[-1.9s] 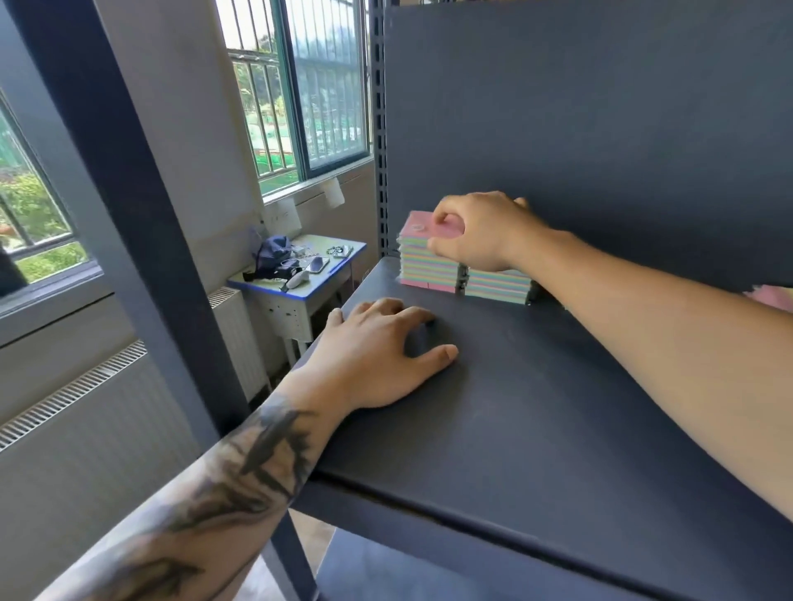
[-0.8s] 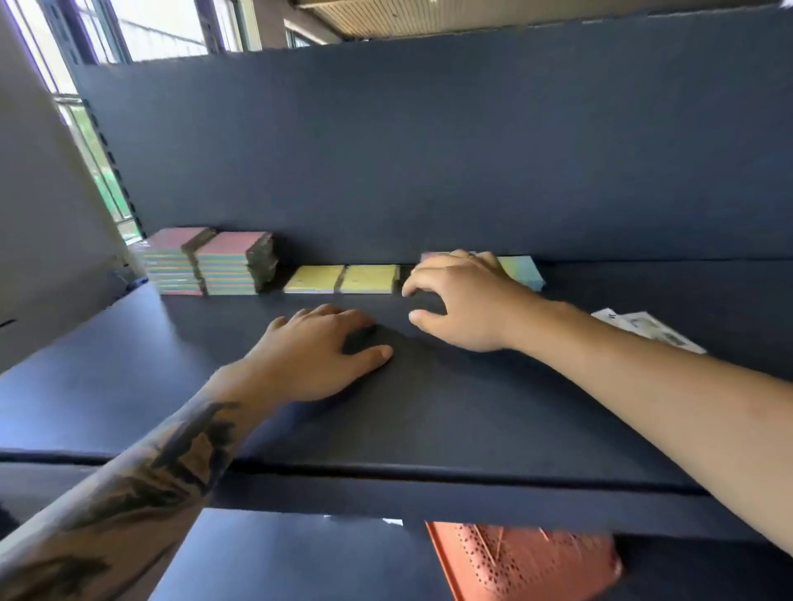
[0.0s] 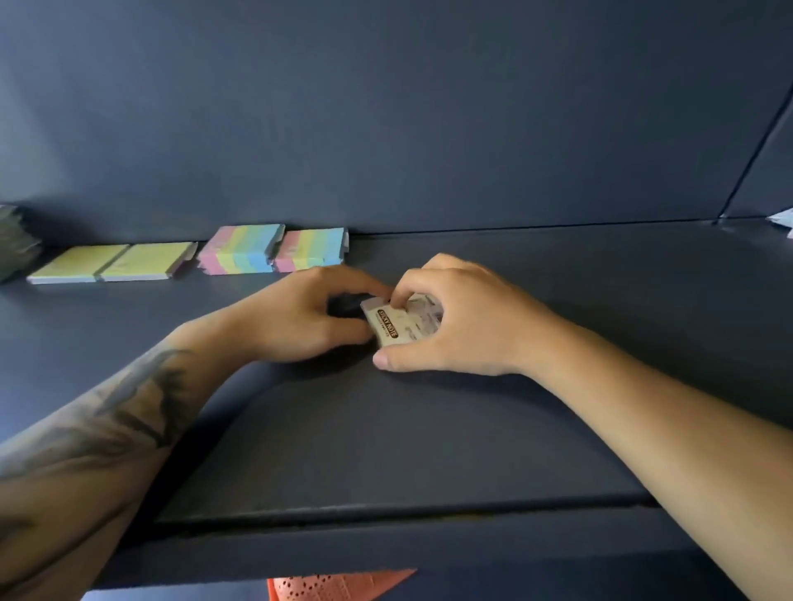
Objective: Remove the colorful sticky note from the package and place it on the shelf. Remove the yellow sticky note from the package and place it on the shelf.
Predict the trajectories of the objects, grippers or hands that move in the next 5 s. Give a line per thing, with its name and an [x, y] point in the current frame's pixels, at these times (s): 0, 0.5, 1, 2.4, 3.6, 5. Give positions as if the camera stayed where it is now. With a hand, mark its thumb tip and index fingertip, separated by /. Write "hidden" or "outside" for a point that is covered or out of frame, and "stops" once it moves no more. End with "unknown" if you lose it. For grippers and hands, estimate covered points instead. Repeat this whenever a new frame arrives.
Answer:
yellow sticky note pack: [404, 320] [400, 291] [379, 279] [61, 298] [39, 257] hidden
left hand: [371, 334]/[397, 306] [374, 294]/[363, 301] [364, 256]/[344, 298] outside/[35, 317] outside/[17, 301] unknown
right hand: [376, 359]/[393, 313] [439, 258]/[428, 276] [381, 325]/[396, 246] [85, 321]/[109, 275] [62, 274]/[82, 250] outside

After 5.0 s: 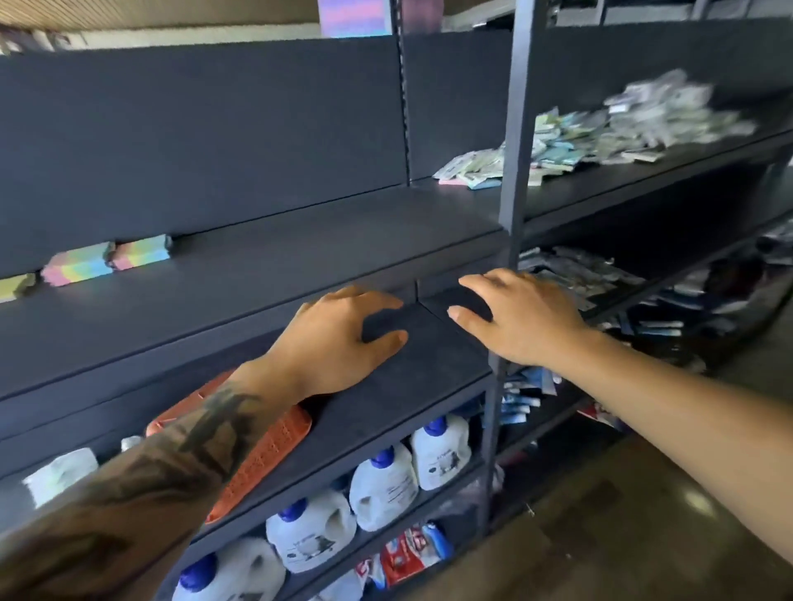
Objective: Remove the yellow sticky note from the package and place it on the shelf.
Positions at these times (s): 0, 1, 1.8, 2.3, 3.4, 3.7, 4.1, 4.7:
yellow-topped multicolor sticky note pack: hidden hidden hidden hidden [581, 221] [495, 286] [243, 413] [26, 357]
yellow sticky note pack: hidden hidden hidden hidden [587, 201] [517, 248] [281, 331] [105, 304]
left hand: [409, 332]/[401, 301] [600, 181]/[587, 165] [528, 184]/[506, 178] [511, 182]/[502, 175] [575, 231]/[567, 224] [488, 296]/[481, 284] [221, 443]/[218, 417] outside
right hand: [453, 306]/[462, 277] [599, 184]/[600, 169] [528, 166]/[508, 155] [548, 158]/[531, 156] [600, 207]/[579, 194] [532, 248]/[506, 243] [306, 318]/[268, 324] [134, 294]/[105, 299]

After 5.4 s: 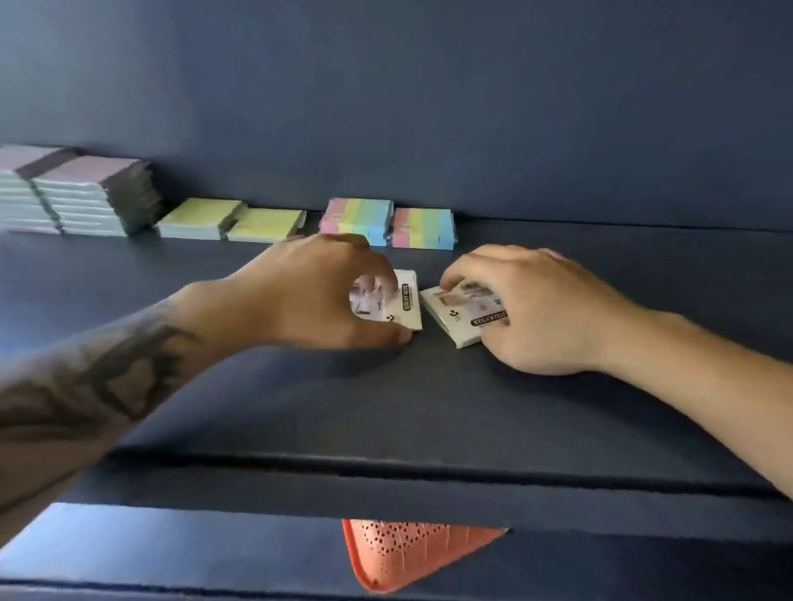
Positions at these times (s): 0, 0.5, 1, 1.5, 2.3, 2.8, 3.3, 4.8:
yellow-topped multicolor sticky note pack: [385, 300] [376, 294] [378, 230] [378, 243] [267, 215] stops
yellow sticky note pack: [467, 311] [474, 322] [474, 322] [474, 322] [474, 322] [474, 322] [474, 322] [463, 291]
left hand: [414, 332]/[399, 296] [364, 323]/[373, 283] [353, 211]/[397, 245] [356, 218]/[361, 242] [210, 266]/[224, 251] [218, 277]/[228, 251] [231, 276]/[238, 262] [444, 259]/[420, 287]
right hand: [487, 321]/[438, 288] [413, 266]/[398, 267] [404, 232]/[400, 208] [379, 239]/[400, 198] [261, 240]/[258, 207] [256, 234]/[254, 214] [278, 230]/[263, 207] [480, 279]/[481, 254]

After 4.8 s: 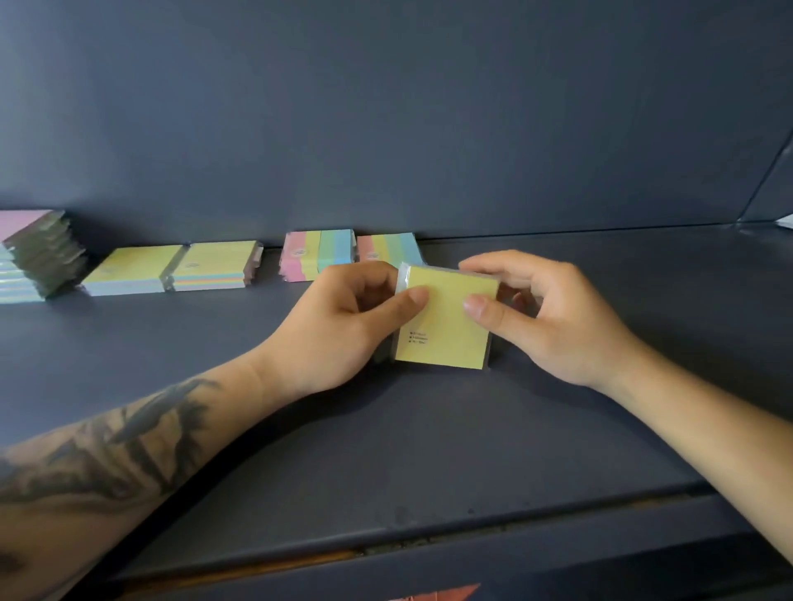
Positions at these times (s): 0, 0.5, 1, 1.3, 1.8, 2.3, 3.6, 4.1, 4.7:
yellow sticky note pack: [446, 317] [411, 313] [195, 275] [132, 259] stops
left hand: [427, 289]/[402, 318] [393, 277]/[348, 328] [94, 369]/[113, 321] [80, 375]/[103, 330] [77, 375]/[101, 328] [105, 412]/[121, 355] outside outside outside
right hand: [466, 304]/[459, 277] [413, 369]/[413, 294] [180, 302]/[185, 255] [119, 282]/[132, 249] [115, 278]/[128, 252] [158, 358]/[169, 306] outside outside outside

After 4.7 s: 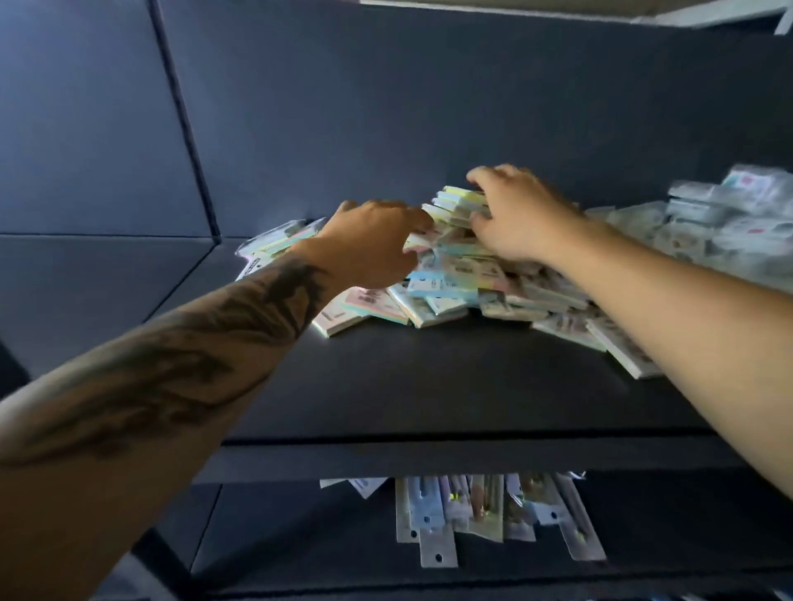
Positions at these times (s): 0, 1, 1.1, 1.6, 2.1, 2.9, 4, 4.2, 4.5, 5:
yellow sticky note pack: hidden [335, 283] [282, 335] hidden hidden outside outside outside outside outside
bright yellow sticky note pack: [466, 195] [408, 240] [366, 275] outside hidden outside outside stops
left hand: [417, 249]/[432, 218] [312, 302]/[325, 287] [249, 361]/[271, 336] unknown
right hand: [477, 216]/[475, 180] [451, 251]/[420, 231] [408, 287]/[382, 269] outside unknown

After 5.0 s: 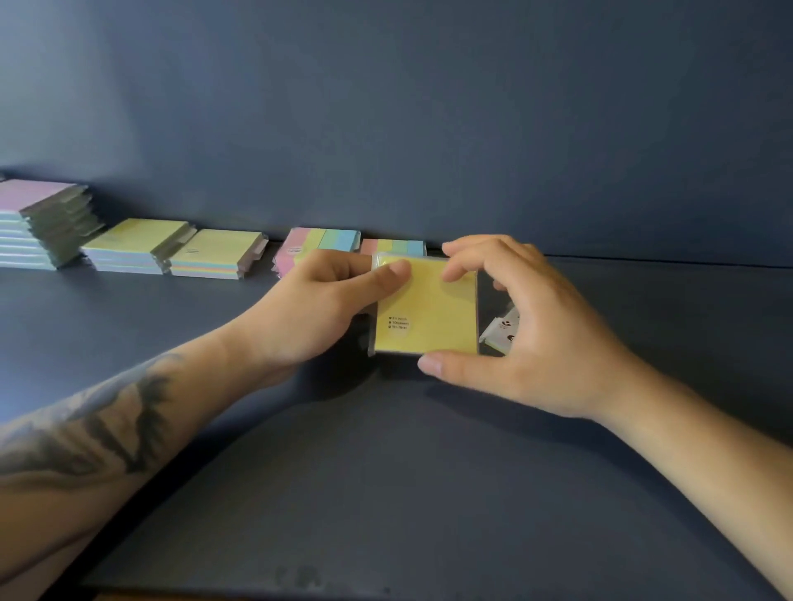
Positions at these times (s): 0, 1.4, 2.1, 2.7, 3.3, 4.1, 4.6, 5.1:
yellow sticky note pack: [425, 306] [208, 243] [215, 239] [215, 239] [215, 239] [215, 239] [215, 239] hidden
bright yellow sticky note pack: [502, 331] [502, 331] [502, 331] [538, 341] [544, 337] [458, 323] [180, 279] [136, 231]
left hand: [413, 263]/[410, 303] [104, 323]/[149, 298] [106, 322]/[151, 298] [460, 370]/[466, 333] [486, 364]/[500, 321] [413, 298]/[399, 329] [55, 348]/[116, 295] outside/[44, 296]
right hand: [426, 367]/[446, 288] [189, 258]/[213, 234] [216, 265]/[225, 254] [528, 377]/[538, 340] [594, 333]/[572, 331] [440, 391]/[465, 313] [145, 303]/[171, 260] [103, 244]/[129, 225]

